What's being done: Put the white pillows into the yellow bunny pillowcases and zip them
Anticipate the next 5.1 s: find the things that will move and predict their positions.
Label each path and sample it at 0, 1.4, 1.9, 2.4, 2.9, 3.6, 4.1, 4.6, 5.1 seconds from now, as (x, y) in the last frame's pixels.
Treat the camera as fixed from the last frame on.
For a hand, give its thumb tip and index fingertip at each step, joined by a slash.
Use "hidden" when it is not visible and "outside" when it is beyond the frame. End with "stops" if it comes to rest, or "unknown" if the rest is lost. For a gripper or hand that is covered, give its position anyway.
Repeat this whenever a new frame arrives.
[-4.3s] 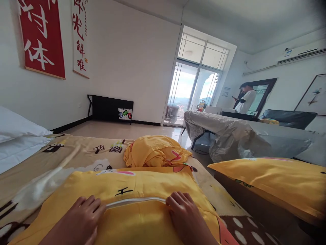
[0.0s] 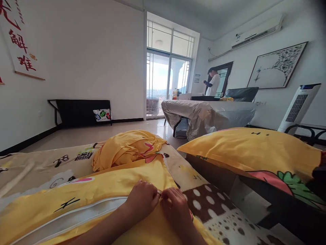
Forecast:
pillow in yellow bunny pillowcase: (110, 219) (110, 222) (110, 223) (111, 223) (112, 224) (112, 224) (112, 225) stops
left hand: (157, 194)/(155, 203) (158, 195)/(159, 200) (157, 194)/(159, 201) (156, 195)/(159, 200) (157, 194)/(159, 199) (156, 192)/(157, 196) (145, 189)/(146, 192) (145, 190)/(146, 195) (143, 191)/(144, 196)
right hand: (165, 195)/(163, 201) (165, 195)/(162, 203) (164, 194)/(162, 203) (164, 195)/(162, 203) (165, 194)/(163, 203) (163, 194)/(159, 197) (164, 194)/(159, 194) (156, 201)/(151, 204) (153, 204)/(150, 204)

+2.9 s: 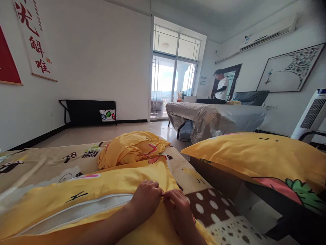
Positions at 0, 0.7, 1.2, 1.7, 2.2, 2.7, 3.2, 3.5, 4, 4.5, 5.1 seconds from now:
pillow in yellow bunny pillowcase: (116, 219) (117, 219) (117, 220) (117, 221) (117, 222) (115, 223) (108, 236) (107, 236) outside outside outside
left hand: (160, 195)/(161, 199) (159, 193)/(160, 196) (148, 188)/(149, 192) (149, 189)/(149, 194) (147, 191)/(147, 196) (133, 191)/(133, 195) (127, 192)/(132, 195) (127, 196)/(131, 198) (121, 192)/(121, 198) (115, 197)/(115, 205) (90, 206)/(85, 215)
right hand: (168, 195)/(165, 203) (166, 195)/(162, 197) (167, 195)/(162, 195) (159, 201)/(154, 204) (156, 204)/(152, 204) (160, 200)/(158, 205) (145, 185)/(141, 191) (140, 196)/(137, 202) (142, 191)/(140, 197) (123, 200)/(123, 203) (123, 198)/(120, 203)

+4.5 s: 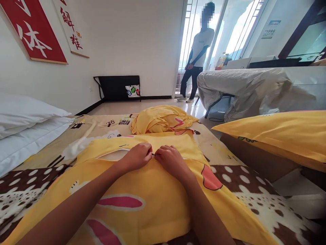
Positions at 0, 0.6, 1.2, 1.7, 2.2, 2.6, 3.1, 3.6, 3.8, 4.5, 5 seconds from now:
pillow in yellow bunny pillowcase: (143, 185) (140, 183) (139, 184) (140, 184) (140, 184) (138, 184) (127, 181) (126, 179) (124, 178) stops
left hand: (151, 152)/(150, 156) (134, 153)/(131, 158) (135, 154)/(133, 157) (134, 154)/(132, 158) (118, 155)/(115, 159) (111, 158)/(108, 163) (108, 155)/(106, 160) (103, 155)/(102, 161) (97, 157)/(94, 163) (86, 162)/(82, 167) (93, 161)/(88, 167)
right hand: (156, 155)/(156, 157) (156, 154)/(154, 157) (142, 161)/(142, 166) (144, 157)/(144, 160) (146, 157)/(146, 162) (145, 157)/(145, 161) (122, 154)/(119, 157) (117, 157)/(117, 161) (115, 157)/(114, 163) (115, 159)/(114, 166) (102, 162)/(100, 166)

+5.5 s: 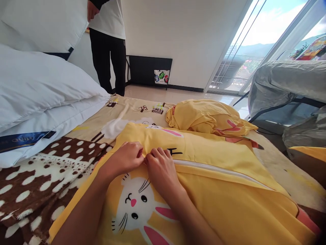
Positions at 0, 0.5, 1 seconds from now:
left hand: (140, 155)/(137, 159) (135, 154)/(132, 158) (129, 149)/(126, 154)

